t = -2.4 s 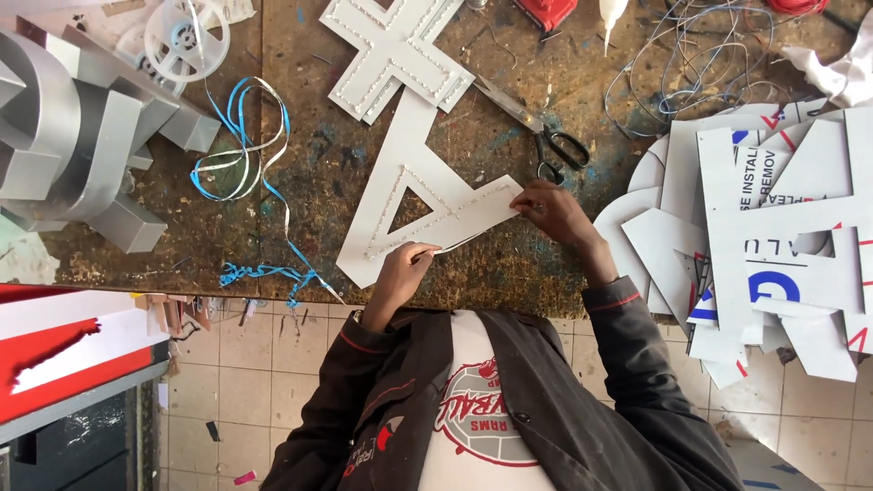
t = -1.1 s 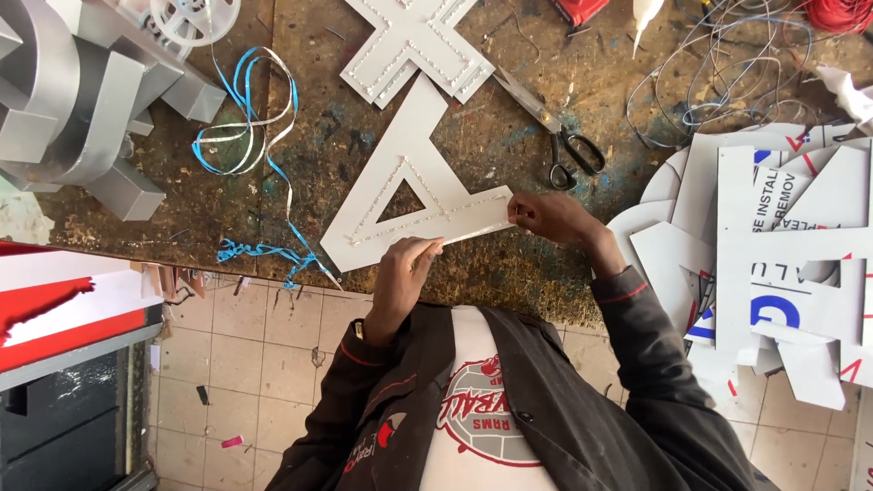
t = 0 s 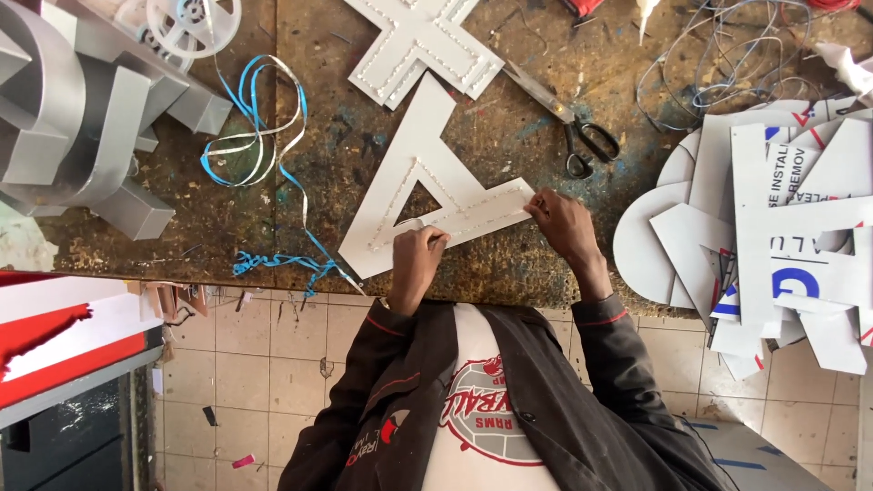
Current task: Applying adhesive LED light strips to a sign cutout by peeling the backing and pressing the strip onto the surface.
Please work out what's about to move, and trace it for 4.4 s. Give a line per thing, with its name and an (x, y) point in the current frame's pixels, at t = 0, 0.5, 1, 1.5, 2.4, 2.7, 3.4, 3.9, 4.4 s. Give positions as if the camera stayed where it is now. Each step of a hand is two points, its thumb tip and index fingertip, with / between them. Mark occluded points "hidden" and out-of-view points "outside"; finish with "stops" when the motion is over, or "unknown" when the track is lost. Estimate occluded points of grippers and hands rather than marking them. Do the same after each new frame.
white LED strip with blue backing: (477, 229) (474, 226) (476, 229) (474, 233) (448, 241) (437, 244) (431, 249) (406, 240) (369, 253)
left hand: (449, 239)/(445, 242) (446, 238)/(441, 240) (447, 242)/(440, 243) (445, 240)/(439, 244) (429, 263)/(423, 250) (410, 246)/(402, 212) (428, 276)/(403, 271) (357, 282)/(360, 262) (298, 282)/(305, 271)
right hand: (526, 207)/(532, 205) (520, 208)/(528, 207) (525, 206)/(529, 205) (524, 208)/(528, 206) (466, 236)/(485, 217) (473, 239)/(486, 219) stops

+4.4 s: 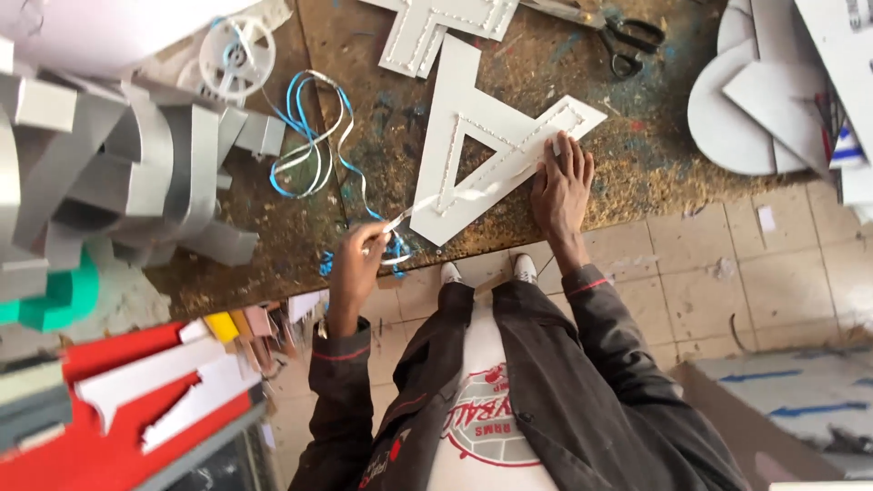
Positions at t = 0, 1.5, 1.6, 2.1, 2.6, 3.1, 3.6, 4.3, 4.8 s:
white LED strip with blue backing: (443, 198) (489, 183) (485, 188) (482, 195) (476, 201) (468, 208) (476, 202) (458, 188) (456, 191)
left hand: (386, 237)/(389, 226) (468, 222)/(462, 208) (459, 223)/(450, 207) (454, 211)/(465, 216) (439, 223)/(446, 207) (430, 232)/(443, 231) (447, 224)/(466, 232) (409, 203)/(416, 197) (400, 213)/(419, 206)

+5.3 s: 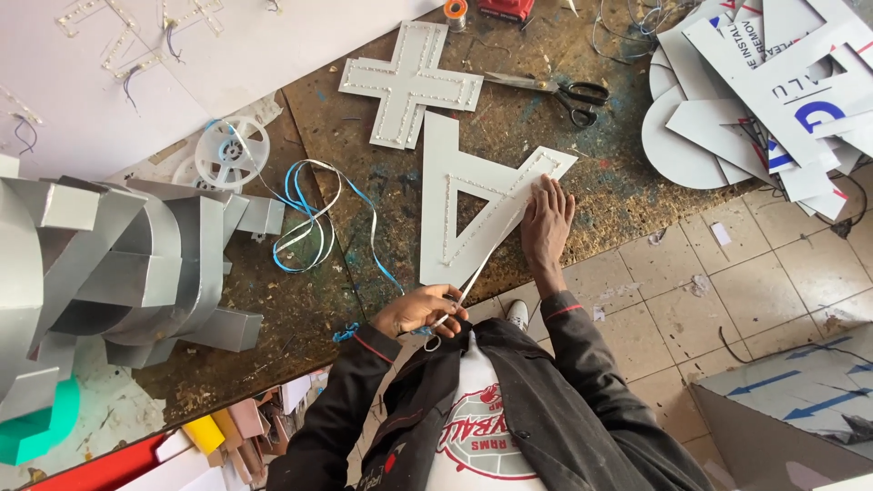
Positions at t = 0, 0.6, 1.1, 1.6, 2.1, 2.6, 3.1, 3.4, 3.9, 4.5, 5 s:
white LED strip with blue backing: (480, 269) (477, 253) (472, 257) (467, 263) (465, 265) (464, 263) (459, 268) (444, 274) (435, 280) (434, 278) (419, 278)
left hand: (456, 311)/(463, 299) (447, 284)/(454, 287) (444, 285)/(446, 281) (443, 293)/(443, 295) (441, 293)/(440, 301) (440, 293)/(441, 300) (435, 291)/(437, 298) (429, 284)/(430, 289) (428, 280)/(424, 292) (427, 285)/(422, 291) (412, 275)/(400, 291)
right hand: (532, 200)/(533, 186) (532, 197)/(532, 186) (531, 197)/(532, 185) (530, 197)/(531, 184) (532, 197)/(530, 185) (519, 212)/(525, 191) (460, 275)/(479, 242) (448, 296)/(458, 255) (437, 309)/(439, 268) (444, 289)/(446, 251) (419, 294)/(422, 254)

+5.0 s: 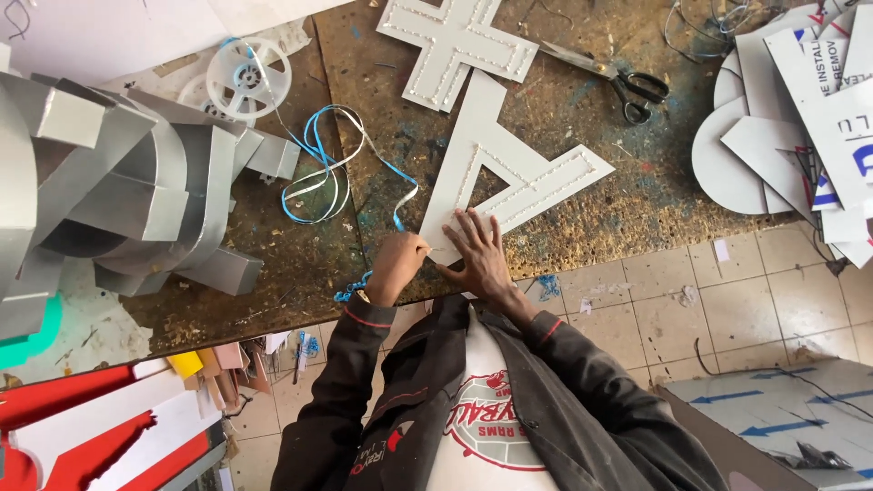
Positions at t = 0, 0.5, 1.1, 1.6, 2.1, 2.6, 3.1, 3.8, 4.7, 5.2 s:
white letter A cutout: (506, 164) (527, 158) (538, 154) (532, 159) stops
white LED strip with blue backing: (434, 251) (476, 252) (488, 260) (481, 258) (482, 256) (483, 252) (483, 252) (483, 253) (472, 249) (483, 252)
left hand: (427, 246)/(413, 262) (470, 257)/(457, 264) (483, 271)/(483, 269) (475, 263)/(477, 258) (475, 252)/(477, 253) (476, 249)/(477, 251) (477, 251)/(469, 252) (479, 249)/(468, 249) (467, 235)/(457, 233) (478, 242)/(473, 247)
right hand: (431, 268)/(442, 226) (482, 270)/(481, 219) (508, 265)/(501, 248) (490, 258)/(489, 256) (490, 260)/(493, 256) (489, 259)/(495, 253) (490, 257)/(496, 255) (494, 259)/(497, 255) (483, 267)/(514, 227) (505, 263)/(530, 229)

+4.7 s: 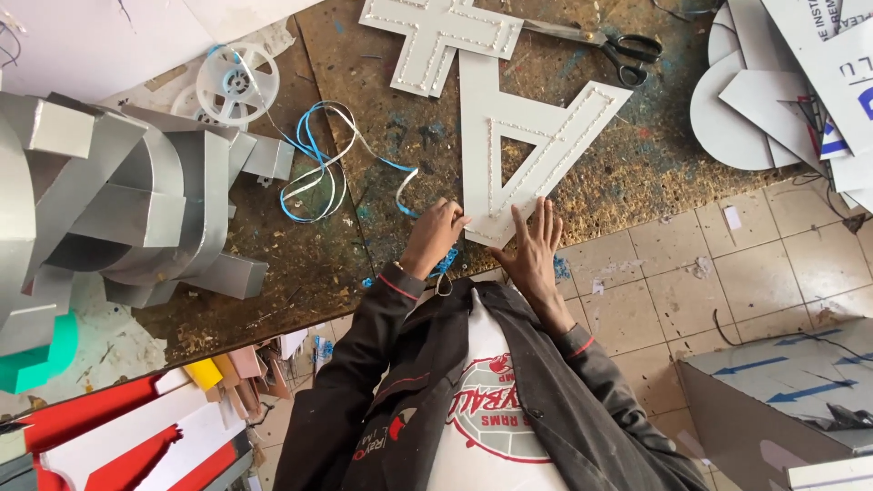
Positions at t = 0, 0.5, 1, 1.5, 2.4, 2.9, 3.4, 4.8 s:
white letter A cutout: (525, 135) (525, 135) (525, 135) (530, 168) (524, 127) (528, 125) (531, 124) (529, 144)
white LED strip with blue backing: (473, 232) (484, 233) (473, 234) (454, 240) (486, 220) (525, 244) (465, 221) (437, 240)
left hand: (466, 217)/(457, 217) (478, 224)/(473, 229) (463, 236)/(460, 234) (504, 268)/(502, 266) (544, 238)/(550, 225) (497, 259)/(495, 254) (323, 214)/(334, 207) (539, 256)/(537, 248)
right hand: (485, 249)/(513, 206) (507, 243)/(530, 206) (496, 153)/(521, 114) (469, 173)/(484, 127) (582, 228)/(595, 225) (587, 222)/(590, 228) (592, 211)/(593, 214) (566, 260)/(602, 200)

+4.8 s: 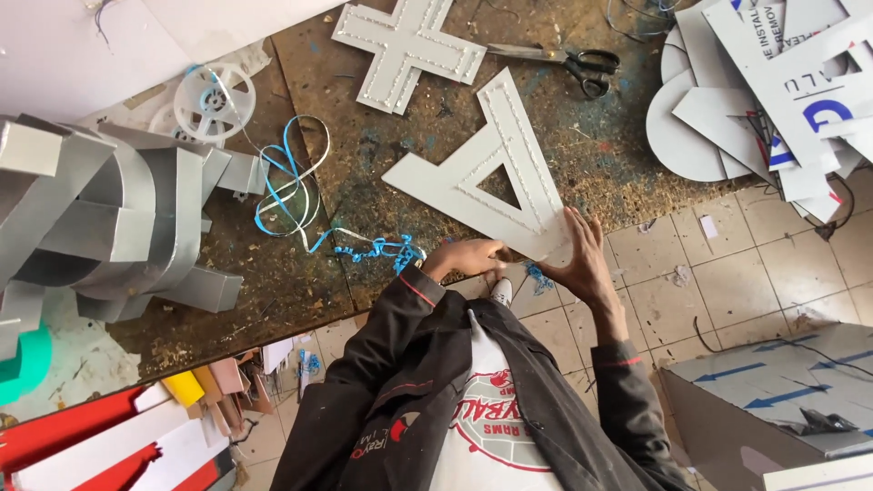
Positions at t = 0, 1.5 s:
white letter A cutout: (492, 158) (440, 176)
white LED strip with blue backing: (409, 251) (405, 233)
left hand: (507, 266)/(507, 258) (493, 224)/(506, 216)
right hand: (533, 268)/(566, 210) (528, 215)/(525, 217)

